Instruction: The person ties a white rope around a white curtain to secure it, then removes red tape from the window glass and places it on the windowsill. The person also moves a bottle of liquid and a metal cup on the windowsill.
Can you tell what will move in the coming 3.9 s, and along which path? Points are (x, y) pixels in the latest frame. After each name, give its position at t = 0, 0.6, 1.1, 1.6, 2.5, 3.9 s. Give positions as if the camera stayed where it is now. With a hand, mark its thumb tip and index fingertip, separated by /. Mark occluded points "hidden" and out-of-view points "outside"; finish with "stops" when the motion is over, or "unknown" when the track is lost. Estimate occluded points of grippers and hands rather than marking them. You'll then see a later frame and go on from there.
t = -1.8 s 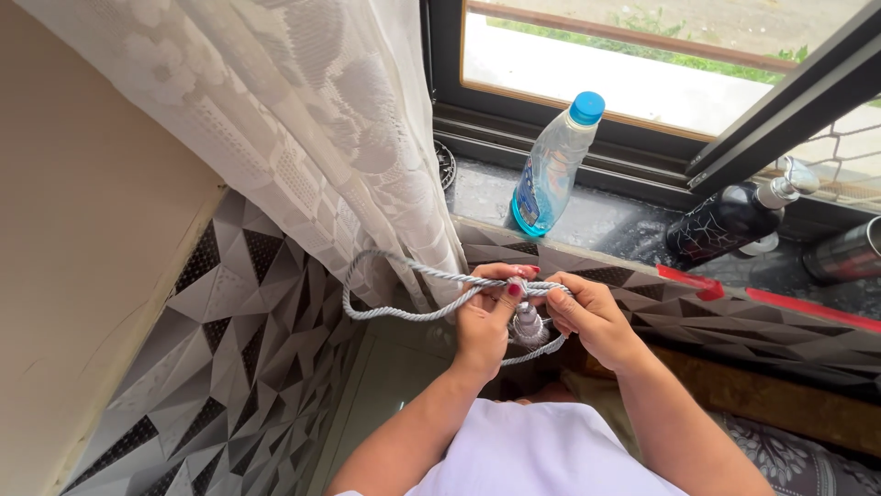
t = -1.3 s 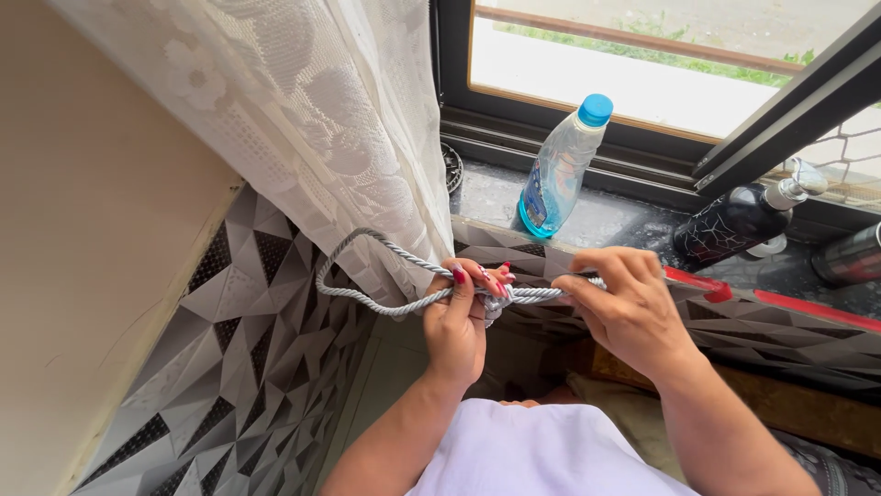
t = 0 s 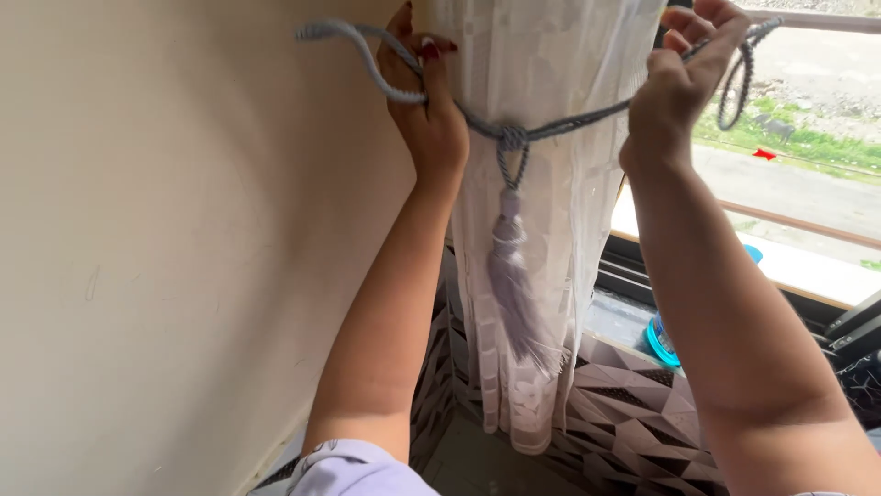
silver-white rope tieback with tassel: (512, 138) (518, 130) (527, 118) (518, 116) (519, 109) (492, 113)
white lace curtain: (537, 207) (528, 186) (544, 186) (528, 191) (526, 185) (513, 217)
left hand: (429, 49)/(423, 14) outside outside outside outside/(504, 7) (426, 117)/(444, 68)
right hand: (655, 69)/(694, 7) outside outside outside outside (514, 41)/(513, 42)

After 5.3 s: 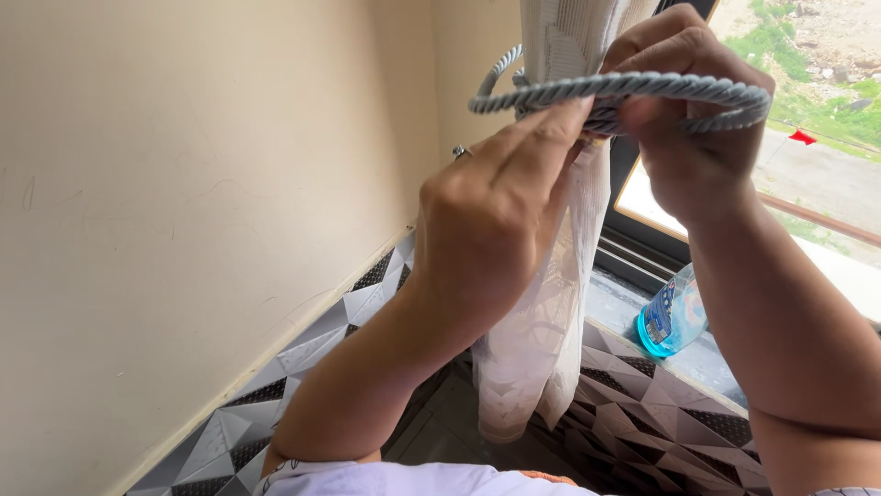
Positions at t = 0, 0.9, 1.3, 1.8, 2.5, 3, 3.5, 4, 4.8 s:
silver-white rope tieback with tassel: (564, 99) (525, 78) (540, 111) (508, 110) (492, 97) (525, 122) (523, 105) (514, 119) (566, 125)
white lace curtain: (557, 262) (509, 220) (522, 241) (496, 203) (463, 272) stops
left hand: (577, 135)/(577, 91) (473, 189)/(466, 180) (542, 251)/(530, 235) (510, 250)/(518, 265) (383, 125)/(344, 58) (488, 144)/(467, 115) (525, 143)/(452, 78) (475, 97)/(497, 60) (534, 90)/(574, 55)
right hand: (643, 97)/(623, 83) (784, 163)/(763, 160) (834, 81)/(805, 90) (604, 192)/(610, 191) outside (594, 62)/(600, 53) (556, 87)/(550, 78) (545, 134)/(553, 122) (582, 112)/(648, 138)

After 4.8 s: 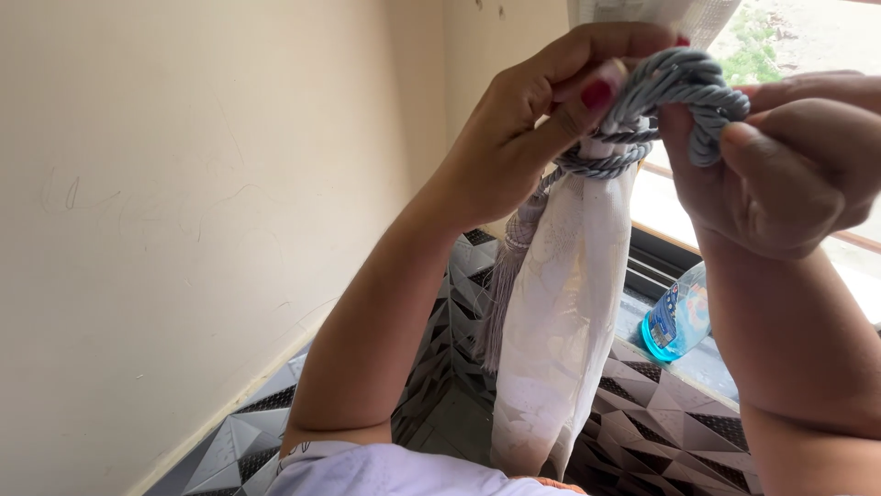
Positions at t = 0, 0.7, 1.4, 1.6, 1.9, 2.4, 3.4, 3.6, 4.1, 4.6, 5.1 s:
silver-white rope tieback with tassel: (626, 124) (601, 135) (585, 111) (602, 117) (570, 103) (565, 68) (565, 68) (565, 68) (565, 68) (565, 68) hidden
white lace curtain: (567, 276) (567, 276) (567, 276) (567, 276) (567, 276) (567, 276) (489, 217) (562, 229) stops
clear bottle of blue liquid with blue cap: (681, 314) (681, 314) (681, 314) (681, 314) (681, 314) (681, 314) (681, 314) (681, 314) (681, 314) (681, 314) (813, 317)
left hand: (611, 88)/(650, 54) (608, 107)/(624, 86) (547, 86)/(565, 66) (577, 109)/(574, 96) (500, 81)/(501, 87) (566, 141)/(530, 55) (501, 340)/(498, 330) (492, 409)/(492, 392) (563, 445)/(567, 441) (683, 431)/(663, 434) (755, 370)/(723, 286)
right hand: (647, 112)/(723, 139) (645, 137)/(689, 172) (657, 140)/(688, 163) (647, 160)/(653, 169) (659, 125)/(666, 141) (660, 168)/(751, 104) (497, 290)/(500, 250) (497, 355)/(503, 332) (581, 434)/(578, 421) (729, 456)/(742, 446) (835, 467)/(850, 466)

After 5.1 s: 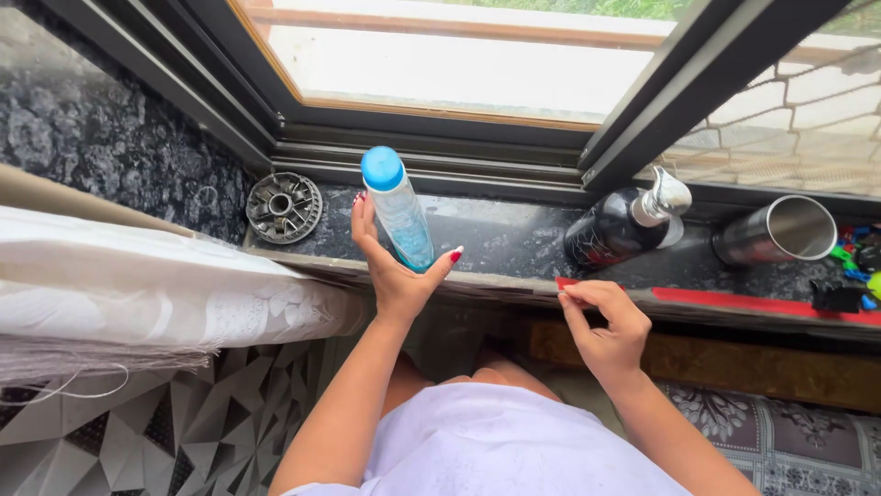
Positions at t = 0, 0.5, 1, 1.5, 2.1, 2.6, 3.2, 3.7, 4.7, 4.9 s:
clear bottle of blue liquid with blue cap: (401, 216) (442, 213) (512, 195) (535, 210) (560, 225) (632, 235) (631, 242) (637, 243) (667, 260) (671, 256)
black pump bottle: (619, 227) (619, 227) (619, 227) (624, 214) (721, 254) (706, 254) (706, 254) (706, 254) (736, 255) (778, 263)
metal cup: (775, 231) (775, 231) (775, 231) (775, 231) (775, 231) (775, 231) (843, 225) (855, 228) outside outside
left hand: (457, 251)/(358, 200) (476, 251)/(443, 187) (510, 240)/(518, 200) (530, 246)/(538, 206) (561, 261)/(570, 227) (623, 273)/(629, 235) (629, 277)/(629, 236) (631, 278)/(636, 234) (637, 280)/(649, 234) (658, 284)/(658, 238)
right hand: (565, 294)/(571, 288) (569, 259)/(579, 257) (579, 244)/(668, 218) (577, 215)/(663, 190) (670, 256)/(768, 247) (757, 281)/(809, 269) (821, 234)/(858, 242) (830, 239)/(861, 248) (687, 261)/(788, 243) (721, 265)/(835, 259)

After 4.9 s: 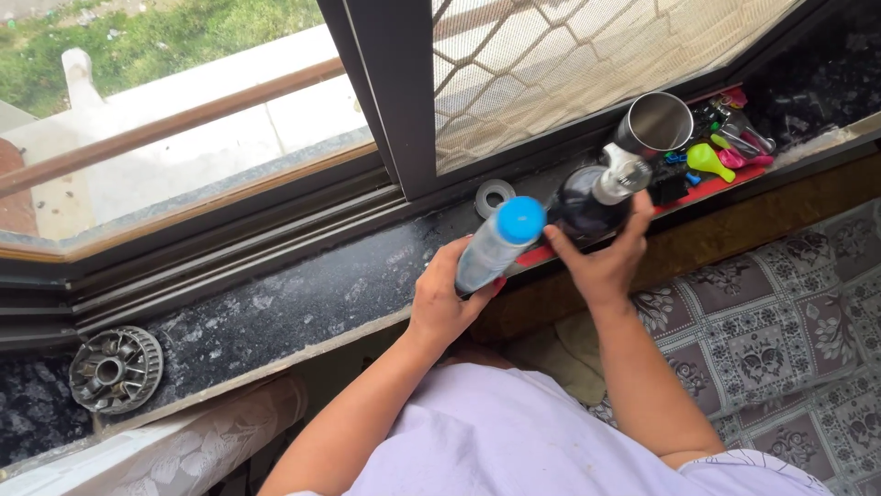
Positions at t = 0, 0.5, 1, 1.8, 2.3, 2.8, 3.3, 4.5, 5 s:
clear bottle of blue liquid with blue cap: (496, 248) (574, 194) (570, 170) (543, 200) stops
black pump bottle: (595, 201) (616, 197) (625, 176) (611, 230) stops
short piece of red tape: outside outside outside outside outside outside outside (264, 332) (307, 306)
left hand: (498, 280)/(472, 239) (542, 240)/(517, 196) (561, 252)/(513, 200) outside (335, 346)/(349, 330) (275, 327)/(272, 318) outside (259, 326)/(256, 320) (275, 316)/(276, 310)
right hand: (547, 229)/(632, 181) (564, 211)/(648, 169) (569, 208)/(643, 177) (558, 208)/(626, 193) (503, 207)/(572, 172) (499, 247)/(553, 236) (378, 309)/(397, 299) (306, 335)/(299, 304) (329, 302)/(326, 293)

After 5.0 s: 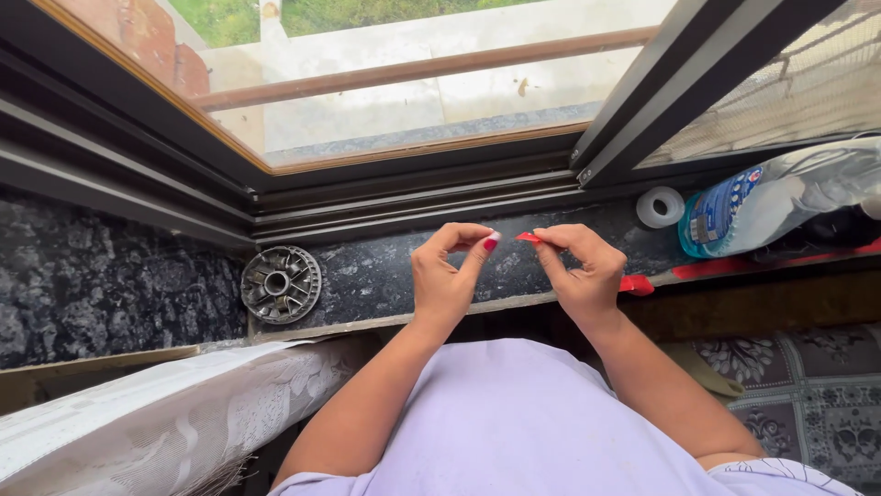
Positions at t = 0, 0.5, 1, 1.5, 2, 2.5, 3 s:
short piece of red tape: (529, 238) (541, 249) (540, 252) (536, 257) (544, 253) (544, 247) (502, 229)
long strip of red tape: hidden hidden hidden outside (592, 113) (513, 248) (511, 245)
left hand: (496, 241)/(493, 236) (582, 102)/(581, 61) unknown
right hand: (537, 242)/(539, 232) (545, 246)/(548, 244) (543, 252)/(546, 253) (541, 254)/(543, 253) (549, 251)/(551, 250) (549, 242)/(551, 237) (548, 213)/(546, 200)

